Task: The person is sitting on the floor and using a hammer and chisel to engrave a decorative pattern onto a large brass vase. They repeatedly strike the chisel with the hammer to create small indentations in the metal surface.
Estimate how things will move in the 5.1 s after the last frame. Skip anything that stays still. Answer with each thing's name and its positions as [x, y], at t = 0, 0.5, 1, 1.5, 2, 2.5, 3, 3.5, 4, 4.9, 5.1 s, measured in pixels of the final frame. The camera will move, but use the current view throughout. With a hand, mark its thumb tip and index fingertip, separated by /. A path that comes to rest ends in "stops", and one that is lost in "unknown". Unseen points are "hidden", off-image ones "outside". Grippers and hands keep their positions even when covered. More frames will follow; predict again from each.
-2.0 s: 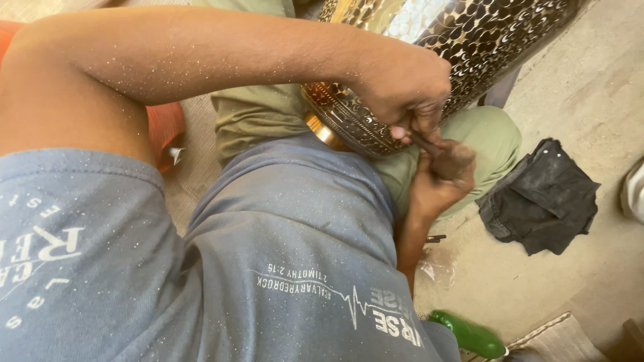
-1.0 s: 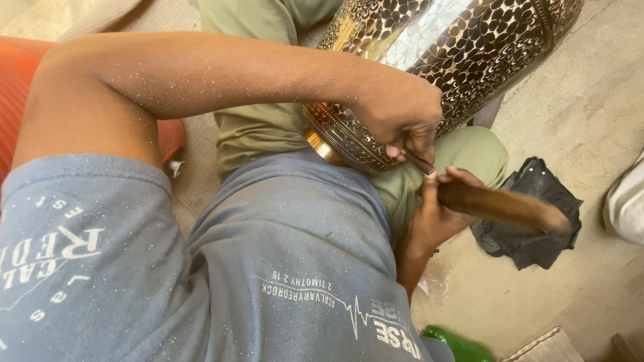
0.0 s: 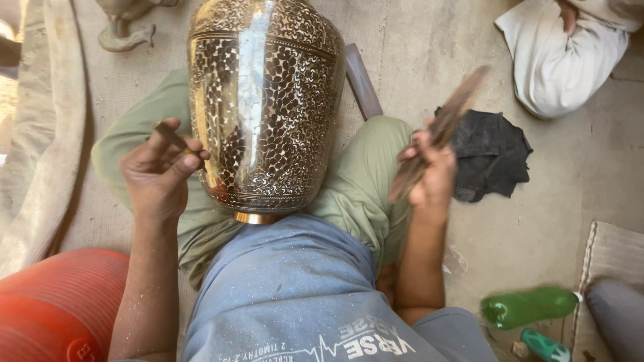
small metal chisel: [177, 140] [245, 146] [298, 165] [303, 177] [294, 181] [293, 180] [292, 175] [295, 178] [297, 175] [308, 174] [296, 162]
flat wooden mallet stick: [441, 133] [376, 185] [389, 149] [380, 157] [337, 185] [360, 183] [340, 189] [366, 182] [338, 189] [368, 180] [342, 173]
left hand: [196, 157]/[177, 123] [256, 168]/[247, 129] [300, 182]/[311, 151] [298, 183]/[316, 171] [294, 190]/[311, 175] [295, 187]/[304, 179] [294, 188]/[306, 172] [298, 189]/[311, 176] [295, 182]/[315, 171] [304, 180]/[316, 172] [290, 172]/[303, 157]
right hand: [428, 134]/[429, 120] [382, 180]/[368, 177] [356, 191]/[371, 168] [348, 195]/[361, 172] [349, 212]/[359, 188] [348, 217]/[360, 193] [353, 215]/[367, 188] [352, 214]/[367, 187] [355, 209]/[368, 187] [352, 201]/[365, 186] [348, 209]/[357, 194]

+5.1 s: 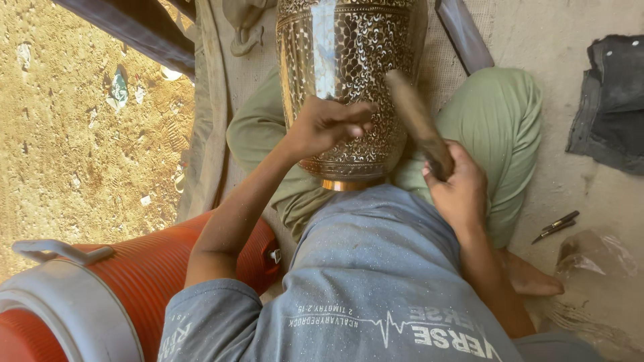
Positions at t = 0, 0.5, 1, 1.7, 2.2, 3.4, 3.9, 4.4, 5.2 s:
small metal chisel: [360, 115] [299, 102] [300, 92] [295, 95] [297, 103] [303, 98] [333, 105] stops
flat wooden mallet stick: [421, 126] [392, 112] outside [312, 24] [324, 35] [329, 51] [393, 66] [370, 48] [366, 57]
left hand: [355, 125]/[367, 109] [309, 118]/[292, 87] [310, 106]/[293, 77] [304, 109]/[283, 79] [304, 104]/[289, 83] [312, 104]/[296, 81] [335, 118]/[322, 86] [335, 118]/[326, 93] [332, 116]/[320, 88]
right hand: [428, 166]/[439, 149] [399, 150]/[419, 123] [378, 38]/[362, 9] [353, 12]/[319, 1] [345, 12]/[312, 12] [367, 43]/[333, 25] [439, 77]/[422, 49] [413, 46]/[392, 38] [403, 28]/[366, 26]

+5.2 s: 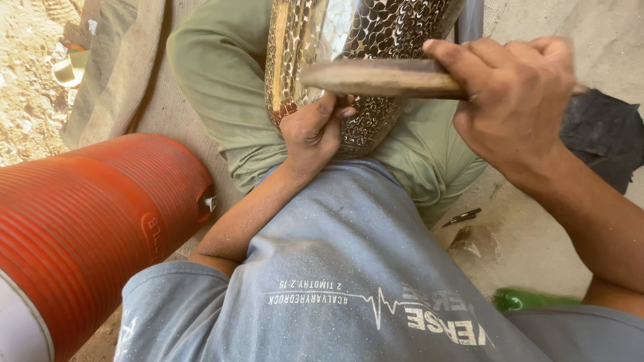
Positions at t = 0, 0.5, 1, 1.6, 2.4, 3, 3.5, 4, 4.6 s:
small metal chisel: [341, 101] [342, 97] [342, 101] [344, 99] [331, 87] [335, 90] [312, 99] [302, 86] [303, 85]
flat wooden mallet stick: [418, 79] [399, 57] [408, 87] [401, 81] [426, 47] [423, 62] [399, 64] [370, 52] [384, 61]
left hand: [336, 106]/[341, 79] [333, 108]/[341, 79] [337, 105]/[340, 77] [337, 105]/[346, 79] [335, 100]/[330, 66] [330, 98]/[332, 69] [316, 95]/[314, 68] [309, 94]/[301, 62] [312, 92]/[301, 60]
right hand: [469, 66]/[435, 47] [445, 76]/[419, 45] [453, 84]/[425, 60] [446, 90]/[421, 56] [489, 89]/[467, 54] [452, 49]/[438, 37] [427, 62]/[397, 29] [405, 64]/[383, 30] [410, 77]/[390, 23]

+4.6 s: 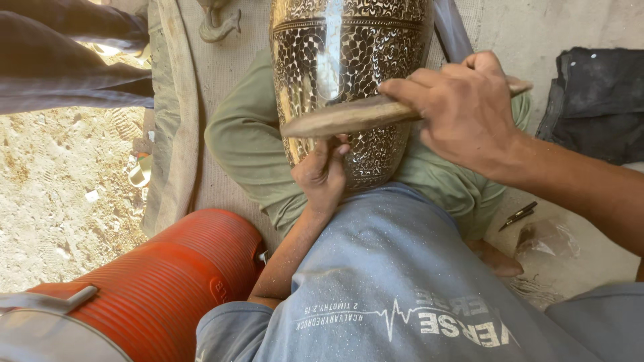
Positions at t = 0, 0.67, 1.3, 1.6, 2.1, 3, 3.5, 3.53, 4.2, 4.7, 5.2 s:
small metal chisel: [333, 143] [336, 139] [322, 129] [316, 125] [345, 122] [339, 125] [336, 124] [336, 128] [335, 125] [335, 121] [335, 120]
flat wooden mallet stick: [392, 109] [392, 108] [382, 120] [437, 72] [408, 105] [402, 88] [398, 85] [397, 101] [403, 99] [385, 95] [376, 86]
left hand: [341, 145]/[328, 127] [341, 142]/[334, 122] [352, 138]/[348, 121] [329, 138]/[316, 115] [348, 135]/[350, 104] [344, 134]/[342, 110] [341, 131]/[337, 107] stops
right hand: [418, 113]/[388, 81] [416, 113]/[388, 87] [412, 125]/[386, 89] [414, 130]/[436, 100] [432, 136]/[440, 102] [440, 105]/[424, 82] [423, 101]/[402, 70] [424, 100]/[402, 70] [421, 101]/[407, 76] [419, 109]/[404, 88] [411, 107]/[399, 83]

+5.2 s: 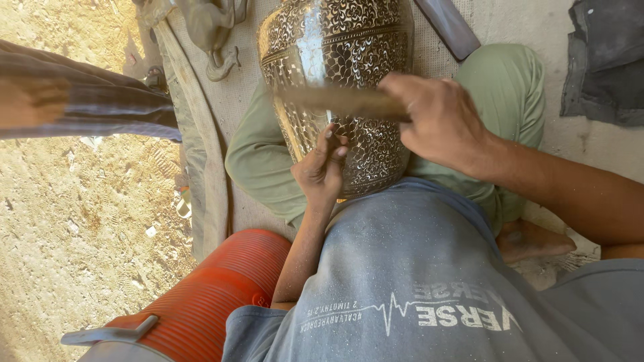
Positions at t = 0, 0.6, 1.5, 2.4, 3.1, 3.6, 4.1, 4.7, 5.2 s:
small metal chisel: [333, 139] [335, 140] [356, 137] [377, 135] [395, 123] [399, 117] [403, 112] [403, 112] [417, 119]
flat wooden mallet stick: [362, 103] [357, 109] [402, 113] [460, 82] [463, 87] [471, 86] [497, 71] [506, 69] [453, 94]
left hand: [342, 145]/[332, 125] [345, 148]/[334, 131] [361, 145]/[367, 123] [364, 140]/[387, 127] [386, 137]/[402, 114] [398, 134]/[410, 107] [399, 131]/[413, 107] [398, 127]/[415, 107] [405, 135]/[423, 124]
right hand: [401, 114]/[383, 95] [403, 124]/[389, 109] [416, 144]/[429, 118] [434, 130]/[446, 101] [449, 133]/[454, 110] [451, 127]/[459, 101] [454, 123]/[463, 97] [453, 129]/[461, 104] [453, 135]/[456, 108]

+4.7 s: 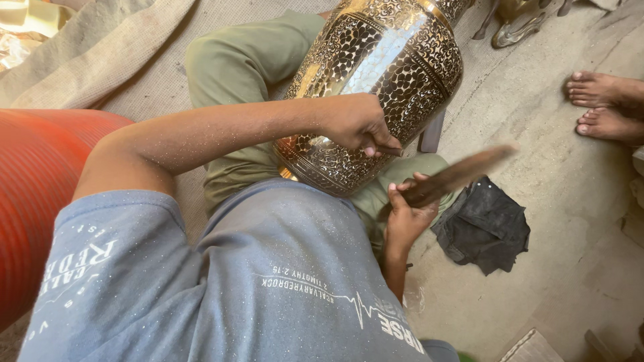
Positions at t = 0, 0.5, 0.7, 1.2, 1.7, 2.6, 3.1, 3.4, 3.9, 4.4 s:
small metal chisel: [387, 150] [389, 162] [387, 164] [385, 167] [390, 163] [393, 162] [395, 164] [396, 164] [395, 162] [380, 172]
flat wooden mallet stick: [451, 178] [403, 164] [403, 167] [424, 194] [430, 186] [421, 182] [431, 184] [422, 183] [422, 174] [430, 194]
left hand: [375, 157]/[397, 153] [373, 166]/[389, 169] [374, 167]/[386, 171] [372, 172]/[385, 176] [381, 168]/[394, 171] [382, 167]/[391, 170] [381, 169]/[387, 169] [383, 170]/[395, 171] [381, 169]/[395, 170] [366, 177]/[384, 179]
right hand: [392, 187]/[412, 176] [380, 190]/[397, 175] [382, 192]/[405, 178] [386, 183]/[397, 181] [388, 182]/[400, 177] [387, 182]/[399, 179] [387, 185]/[403, 177] [388, 186]/[400, 179] [387, 188]/[404, 182] [380, 194]/[406, 180]

